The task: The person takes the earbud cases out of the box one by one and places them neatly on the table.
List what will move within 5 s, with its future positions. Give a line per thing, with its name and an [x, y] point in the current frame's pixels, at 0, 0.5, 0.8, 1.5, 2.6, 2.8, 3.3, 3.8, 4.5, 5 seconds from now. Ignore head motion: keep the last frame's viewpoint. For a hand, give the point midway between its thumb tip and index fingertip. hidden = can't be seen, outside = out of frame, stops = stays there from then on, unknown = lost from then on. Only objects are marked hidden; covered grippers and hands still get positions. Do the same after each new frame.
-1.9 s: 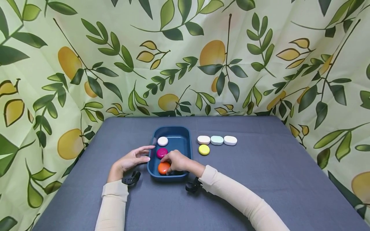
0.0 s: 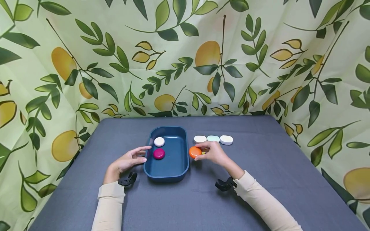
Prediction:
orange round earbud case: [195, 152] [207, 154] [213, 152] stops
right hand: [196, 154] [209, 155] [215, 154] [215, 152] [212, 145] [205, 145] [184, 140] [167, 138] [159, 137] [160, 142]

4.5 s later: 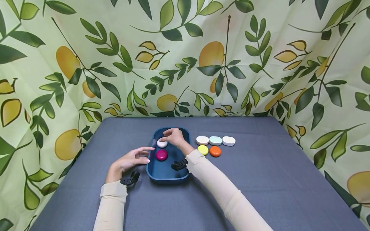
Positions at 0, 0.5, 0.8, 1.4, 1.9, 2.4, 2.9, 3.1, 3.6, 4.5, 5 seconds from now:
white round earbud case: [162, 143] [164, 144] [163, 145] [163, 145] [164, 143] [163, 140] [166, 137] [169, 138] [180, 143] [206, 144] [220, 148]
right hand: [162, 137] [163, 142] [162, 144] [163, 145] [164, 144] [162, 140] [165, 137] [168, 138] [181, 144] [207, 145] [221, 148]

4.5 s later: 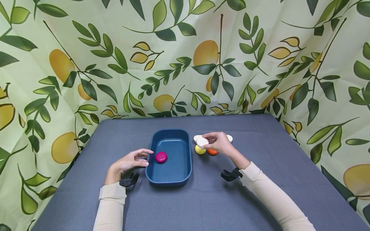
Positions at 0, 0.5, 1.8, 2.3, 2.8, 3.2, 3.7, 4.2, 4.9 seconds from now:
white round earbud case: [202, 142] [216, 146] [224, 150] stops
right hand: [204, 143] [218, 146] [226, 150] [227, 146] [214, 143] [203, 141] [182, 141] [166, 142] [157, 150]

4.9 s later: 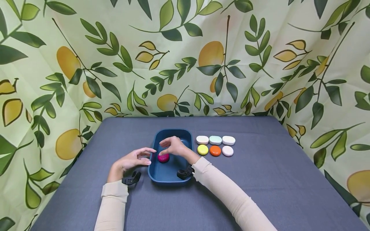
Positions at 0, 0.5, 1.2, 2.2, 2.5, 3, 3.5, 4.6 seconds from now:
magenta round earbud case: [163, 157] [163, 157] [164, 156] [165, 147] [169, 146] [180, 148] [191, 151] [205, 162]
right hand: [160, 150] [164, 156] [163, 157] [165, 147] [169, 147] [182, 148] [193, 152] [207, 164]

